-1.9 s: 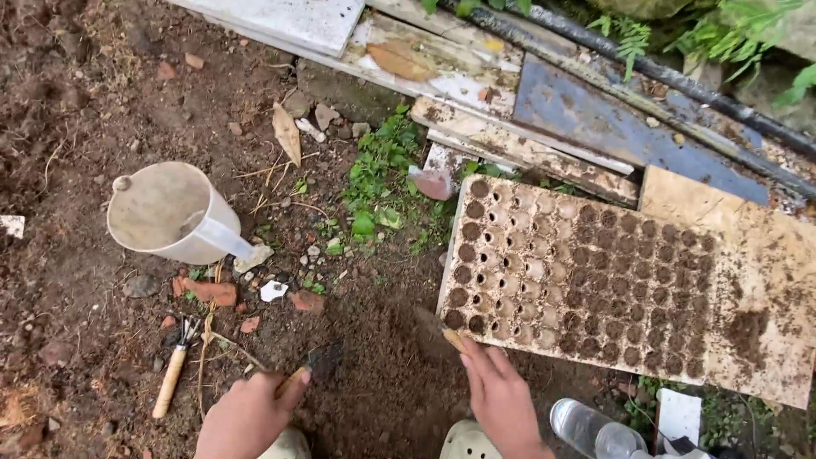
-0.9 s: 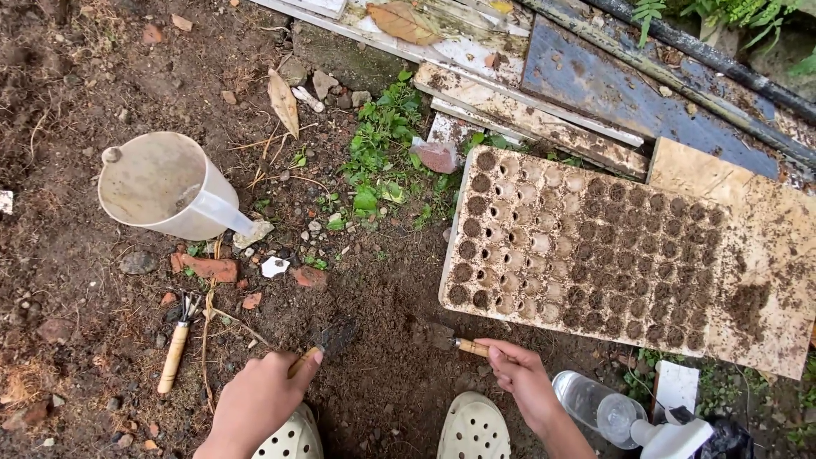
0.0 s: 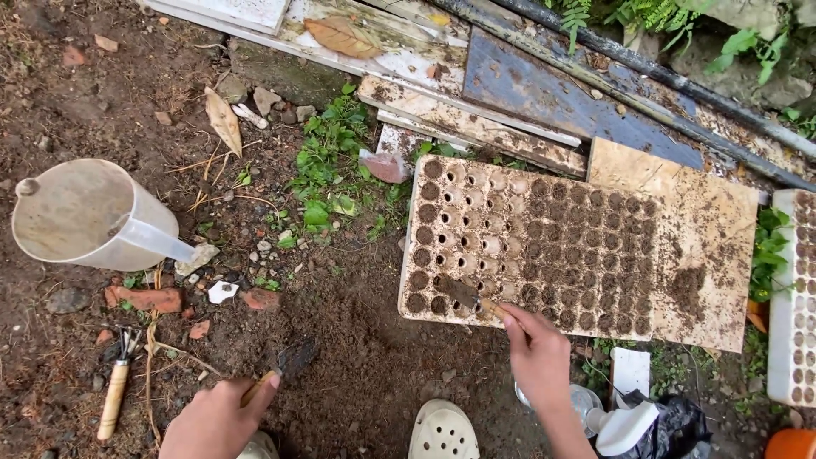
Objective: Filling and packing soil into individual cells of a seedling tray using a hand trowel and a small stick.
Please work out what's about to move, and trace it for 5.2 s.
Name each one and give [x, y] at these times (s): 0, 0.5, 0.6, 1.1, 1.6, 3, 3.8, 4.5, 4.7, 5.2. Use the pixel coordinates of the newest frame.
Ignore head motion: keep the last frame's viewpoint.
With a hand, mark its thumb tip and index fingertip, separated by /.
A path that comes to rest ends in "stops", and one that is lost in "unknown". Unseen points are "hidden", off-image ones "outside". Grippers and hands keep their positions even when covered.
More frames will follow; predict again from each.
small soil-coated trowel with wooden handle: [488, 306] [482, 296] [472, 299] [471, 300] [474, 316] [398, 331] [409, 345] [496, 327] [494, 322] [496, 320]
right hand: [505, 322]/[502, 303] [499, 317]/[490, 297] [486, 315]/[476, 297] [489, 311]/[485, 302] [495, 330]/[489, 314] [417, 345]/[409, 326] [435, 343]/[420, 339] [524, 339]/[514, 328] [515, 338]/[513, 320] [515, 342]/[514, 327]

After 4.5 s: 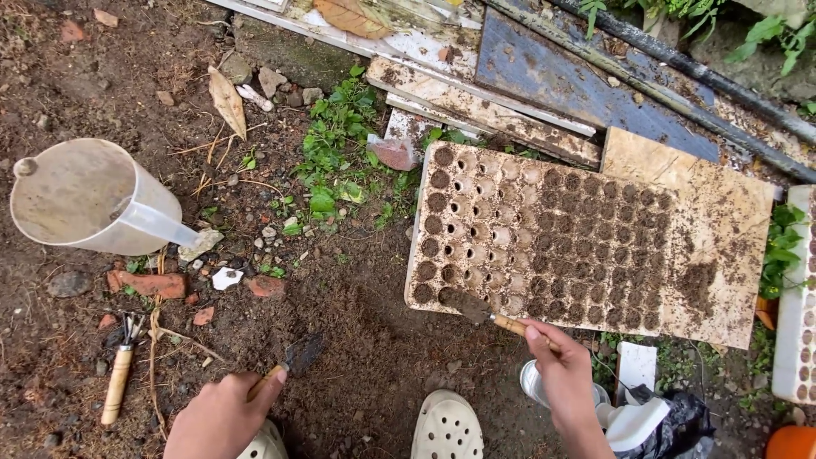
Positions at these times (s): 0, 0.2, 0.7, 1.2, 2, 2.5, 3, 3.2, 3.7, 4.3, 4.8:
small soil-coated trowel with wooden handle: [501, 320] [499, 316] [502, 314] [501, 308] [485, 307] [475, 310] [478, 272] [461, 277] [451, 276] [492, 278] [494, 308]
right hand: [530, 334]/[519, 321] [521, 332]/[519, 314] [521, 336]/[521, 322] [521, 319]/[521, 318] [502, 310]/[501, 312] [485, 316]/[489, 320] [499, 266]/[485, 262] [467, 267]/[468, 270] [471, 260]/[462, 270] [516, 271]/[508, 274] [521, 311]/[516, 309]

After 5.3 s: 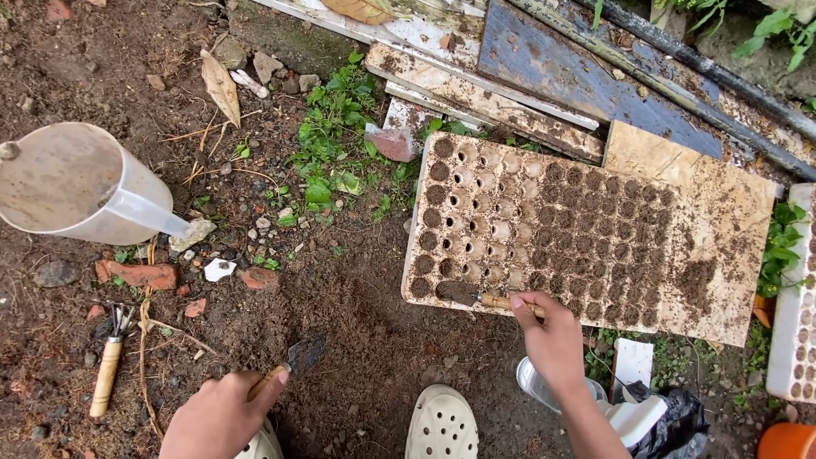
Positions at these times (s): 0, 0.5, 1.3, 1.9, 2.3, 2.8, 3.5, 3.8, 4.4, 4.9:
small dark-bladed trowel with wooden handle: [284, 368] [309, 355] [438, 325] [441, 320] [417, 308] [372, 307] [315, 326] stops
small soil-coated trowel with wooden handle: [490, 300] [489, 324] [488, 328] [488, 329] [479, 332] [477, 323] [468, 317] [467, 321] [472, 319] [472, 314]
left hand: [282, 375]/[253, 426] [303, 372]/[286, 399] [425, 337]/[409, 340] [424, 336]/[412, 319] [402, 322]/[390, 310] [366, 325]/[368, 342] [311, 344]/[303, 379] [312, 344]/[305, 377] [312, 349]/[309, 368] [310, 350]/[311, 366]
right hand: [517, 304]/[512, 298] [511, 346]/[509, 335] [506, 348]/[509, 337] [505, 346]/[504, 337] [497, 350]/[496, 339] [497, 339]/[493, 329] [487, 332]/[488, 318] [482, 334]/[481, 322] [490, 328]/[488, 319] [489, 320]/[483, 308]

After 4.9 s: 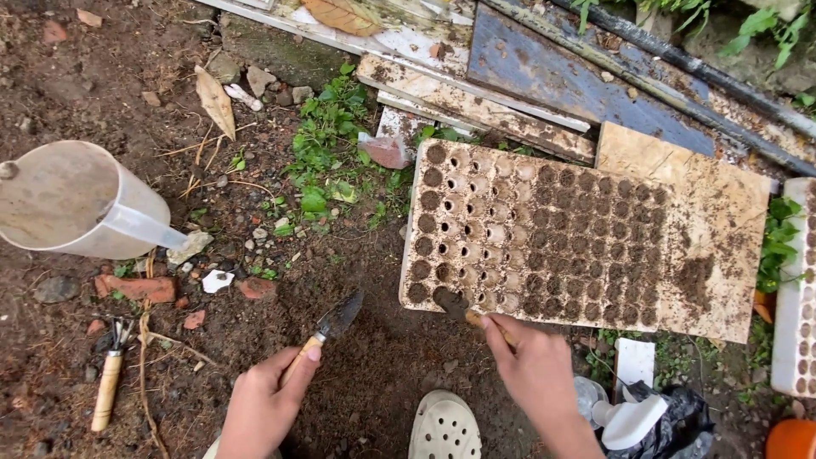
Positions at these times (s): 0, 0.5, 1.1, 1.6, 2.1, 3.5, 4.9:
small soil-coated trowel with wooden handle: [473, 317] [485, 289] [458, 275] [448, 281] [437, 311] [432, 326] [487, 314]
left hand: [313, 357]/[314, 374] [310, 358]/[311, 381] [311, 362]/[311, 384] [308, 363]/[310, 383] [308, 364]/[306, 389] [306, 364]/[303, 396] [303, 367]/[296, 405]
right hand: [490, 323]/[484, 312] [500, 286]/[485, 281] [482, 253]/[462, 262] [468, 269]/[455, 271] [441, 340]/[427, 328] [424, 379]/[415, 373] [519, 315]/[520, 325]

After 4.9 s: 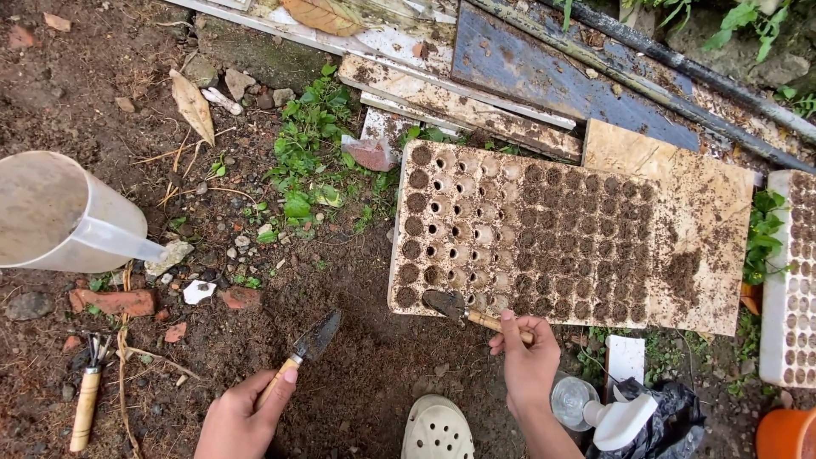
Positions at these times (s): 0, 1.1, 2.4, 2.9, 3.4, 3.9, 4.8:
small dark-bladed trowel with wooden handle: [294, 360] [294, 361] [294, 362] [296, 363] [293, 368] [284, 368] [277, 390]
small soil-coated trowel with wooden handle: [476, 316] [474, 319] [471, 312] [472, 315] [468, 313] [461, 326] [383, 350]
left hand: [290, 378]/[283, 417] [288, 381]/[283, 416] [289, 382]/[283, 416] [289, 381]/[285, 415] [288, 384]/[285, 416] [276, 386]/[274, 415] [275, 397]/[250, 439]
right hand: [507, 316]/[509, 326] [501, 317]/[507, 327] [497, 309]/[507, 319] [496, 312]/[508, 322] [490, 313]/[501, 319] [497, 329]/[498, 320] [428, 370]/[393, 350]

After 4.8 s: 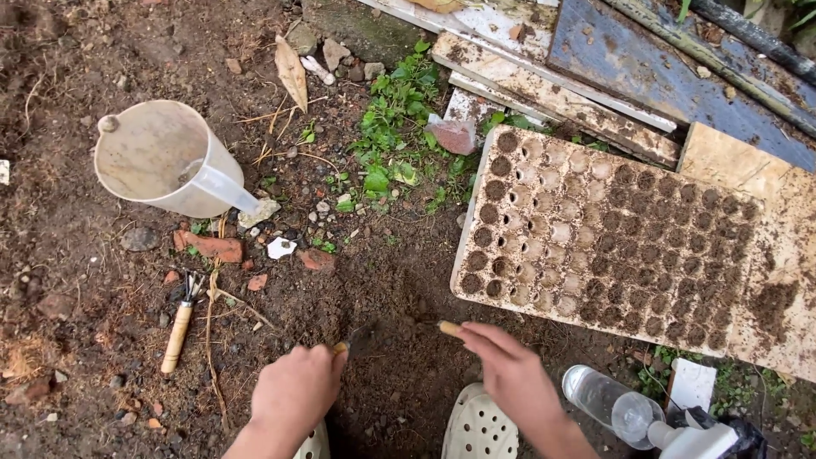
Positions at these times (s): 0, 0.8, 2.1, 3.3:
small soil-coated trowel with wooden handle: [447, 328] [454, 331] [448, 356] [556, 296]
left hand: [341, 353]/[315, 387] [329, 368]/[310, 395] [330, 359]/[308, 397] [340, 364]/[313, 401]
right hand: [490, 356]/[458, 330] [488, 342]/[470, 326] [484, 362]/[468, 352] [573, 321]/[577, 309]

